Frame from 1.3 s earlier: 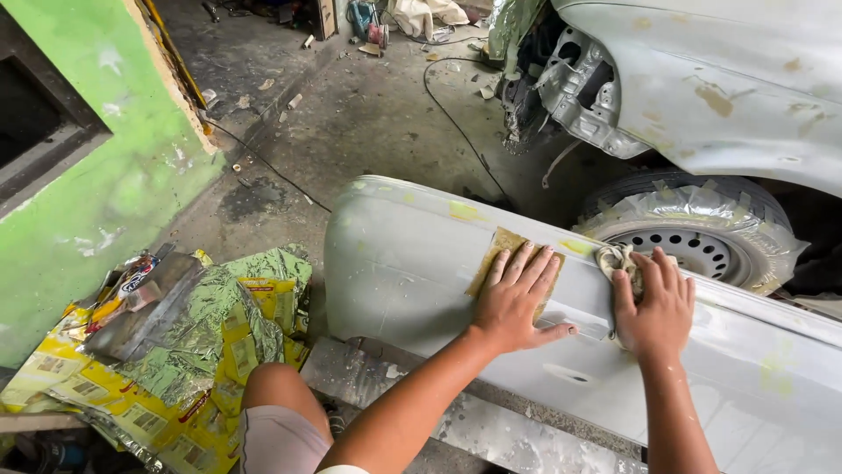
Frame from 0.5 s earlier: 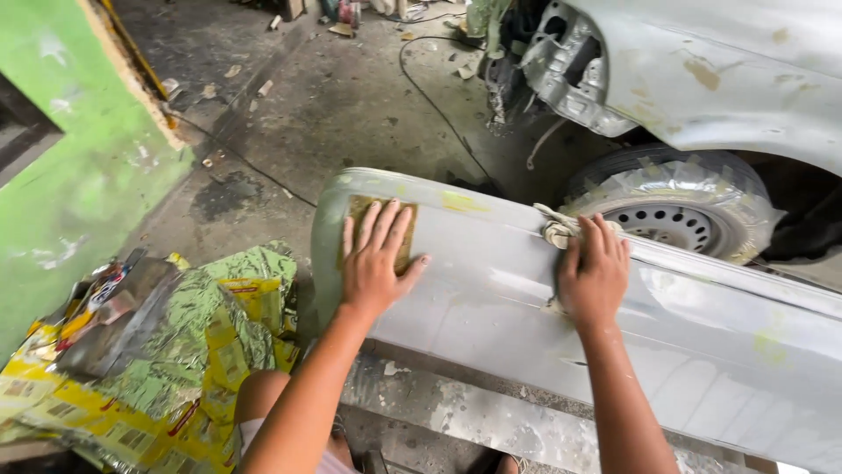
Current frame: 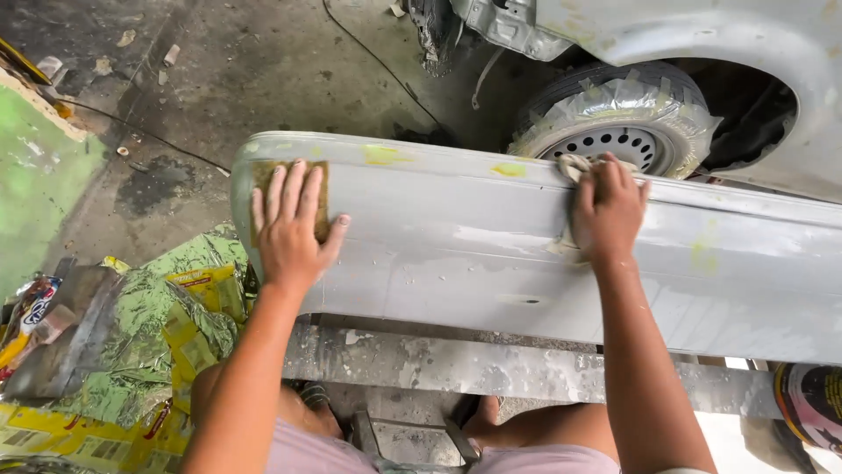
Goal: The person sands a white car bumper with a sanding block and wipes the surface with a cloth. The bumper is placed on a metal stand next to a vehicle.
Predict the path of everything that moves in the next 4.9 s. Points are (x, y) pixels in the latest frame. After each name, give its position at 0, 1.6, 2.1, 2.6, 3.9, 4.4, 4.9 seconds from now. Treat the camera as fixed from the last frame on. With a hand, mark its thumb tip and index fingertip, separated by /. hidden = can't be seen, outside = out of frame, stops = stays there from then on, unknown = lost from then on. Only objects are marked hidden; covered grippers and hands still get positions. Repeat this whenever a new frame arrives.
brown and black sandpaper sheet: (289, 201) (406, 214) (409, 210) (412, 206) (381, 206) stops
beige cloth rag: (581, 184) (471, 205) stops
black and yellow open can: (813, 406) (813, 406) outside outside (521, 411) stops
left hand: (360, 224)/(334, 174) (476, 263)/(451, 203) unknown
right hand: (577, 179)/(584, 177) outside outside (801, 437)/(819, 461) (464, 387)/(480, 406) (499, 374)/(503, 375) (601, 461)/(540, 423)

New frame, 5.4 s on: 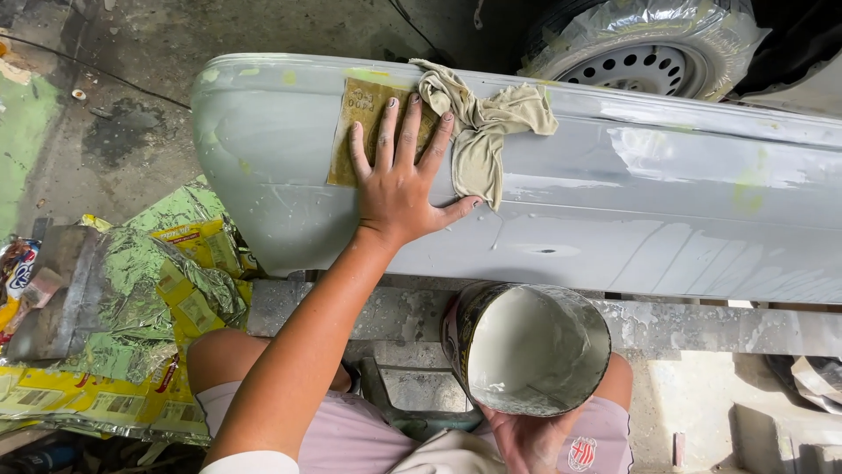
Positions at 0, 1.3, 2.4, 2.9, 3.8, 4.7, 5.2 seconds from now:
brown and black sandpaper sheet: (376, 133) (381, 136) (364, 131) (412, 127) (347, 126) (288, 120) (368, 118)
beige cloth rag: (487, 124) (487, 124) (474, 130) (509, 132) (516, 135) (525, 124) (533, 120)
black and yellow open can: (526, 349) (533, 356) (548, 320) stops
left hand: (482, 195)/(451, 117) (482, 193)/(453, 118) (430, 180)/(404, 111) (478, 185)/(462, 118) (429, 165)/(383, 98) (357, 158)/(330, 100) (436, 174)/(417, 108)
right hand: (598, 399)/(540, 347) (597, 352)/(615, 376) (454, 152)/(442, 101) (510, 107)/(508, 76) (515, 104)/(514, 77) (525, 92)/(537, 78) (534, 89)/(544, 87)

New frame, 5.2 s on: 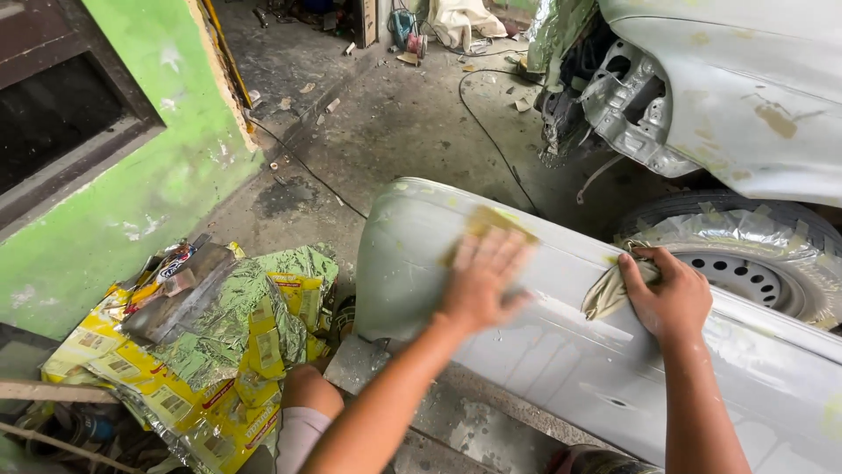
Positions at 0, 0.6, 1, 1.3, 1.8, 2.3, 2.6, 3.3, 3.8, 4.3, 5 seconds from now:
brown and black sandpaper sheet: (491, 240) (483, 240) (541, 265) (393, 227) (395, 225) (403, 219) (466, 238) (479, 241) (492, 237) (499, 232) (442, 279)
left hand: (532, 295)/(529, 244) (524, 297)/(517, 243) (596, 335)/(592, 273) (445, 251)/(418, 208) (444, 250)/(422, 209) (449, 247)/(430, 207) (612, 346)/(598, 279) (481, 230)/(450, 204) (496, 258)/(489, 247) (511, 263)/(494, 230) (421, 273)/(432, 270)

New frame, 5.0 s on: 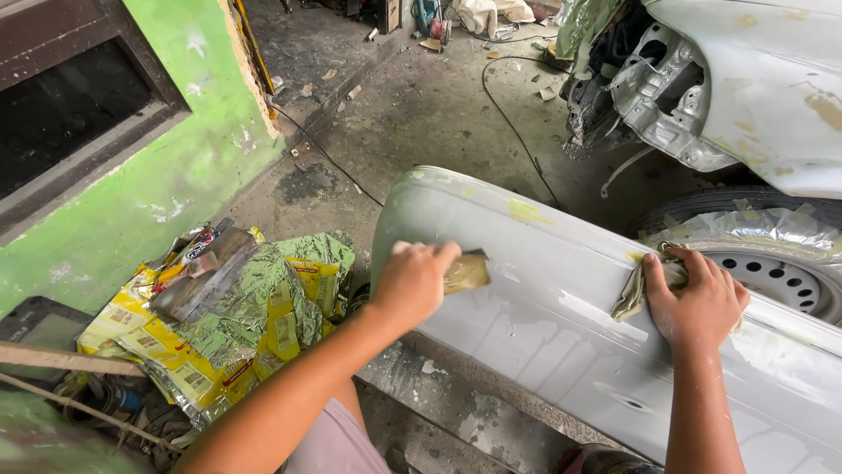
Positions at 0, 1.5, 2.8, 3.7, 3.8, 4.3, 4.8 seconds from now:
brown and black sandpaper sheet: (460, 271) (454, 240) (431, 229) (507, 225) (439, 200) (440, 201) (485, 215)
left hand: (439, 265)/(450, 262) (470, 237)/(465, 220) (430, 230)/(422, 217) (527, 226)/(514, 219) (461, 194)/(431, 202) (463, 197)/(437, 211) (504, 207)/(487, 220)
right hand: (653, 257)/(666, 254) (653, 260)/(665, 258) (651, 259)/(664, 256) (657, 262)/(670, 258) (656, 259)/(668, 257) (649, 265)/(668, 255) (635, 267)/(664, 252)

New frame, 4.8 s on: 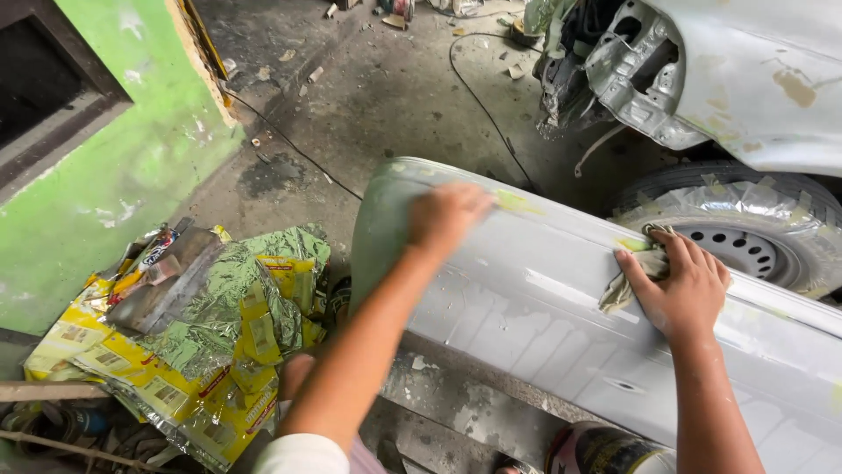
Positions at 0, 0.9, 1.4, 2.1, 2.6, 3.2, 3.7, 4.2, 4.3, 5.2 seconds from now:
brown and black sandpaper sheet: (471, 207) (502, 214) (500, 215) (391, 191) (405, 189) (511, 212) (480, 200) (485, 199) (423, 188) (547, 246)
left hand: (490, 197)/(473, 211) (519, 212)/(502, 204) (516, 210)/(502, 203) (415, 184)/(393, 191) (433, 190)/(418, 176) (532, 225)/(521, 202) (499, 212)/(489, 191) (507, 205)/(495, 194) (442, 185)/(419, 182) (574, 239)/(558, 246)
right hand: (624, 253)/(651, 236) (642, 258)/(655, 237) (640, 259)/(656, 238) (634, 260)/(655, 240) (638, 264)/(656, 242) (639, 262)/(658, 241) (634, 259)/(654, 239) (638, 261)/(660, 242) (639, 260)/(662, 240) (645, 260)/(667, 243)

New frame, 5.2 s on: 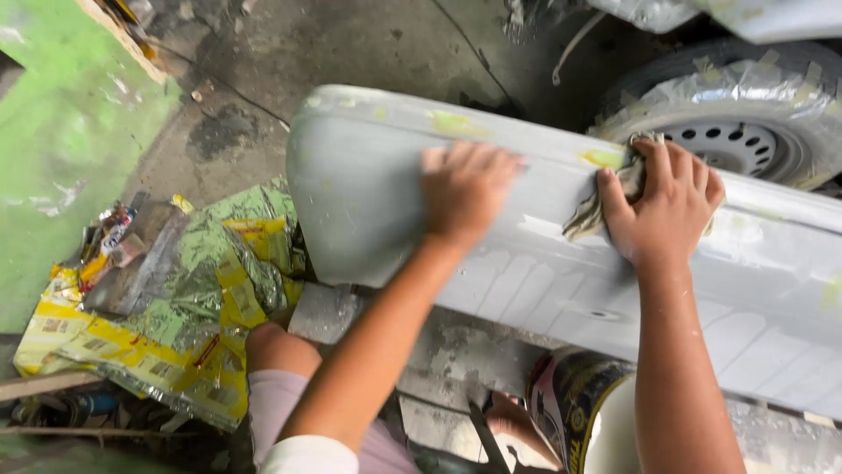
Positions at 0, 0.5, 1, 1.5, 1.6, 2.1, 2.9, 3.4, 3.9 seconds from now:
brown and black sandpaper sheet: (493, 171) (374, 160) (403, 173) (679, 245) (608, 207) (613, 220) (542, 181) (352, 137) (730, 258)
beige cloth rag: (610, 194) (610, 192) (770, 224) (773, 232) (771, 230) (769, 229) (777, 231) (778, 230) (788, 229)
left hand: (523, 159)/(507, 170) (392, 136)/(376, 156) (413, 156)/(389, 170) (703, 245)/(681, 247) (633, 212)/(611, 208) (636, 221)/(616, 220) (556, 178)/(559, 186) (371, 122)/(346, 149) (709, 240)/(718, 261)
right hand: (608, 173)/(635, 147) (612, 168)/(642, 146) (780, 222)/(812, 187) (777, 226)/(810, 193) (774, 227)/(808, 194) (774, 220)/(810, 190) (781, 222)/(815, 192) stops

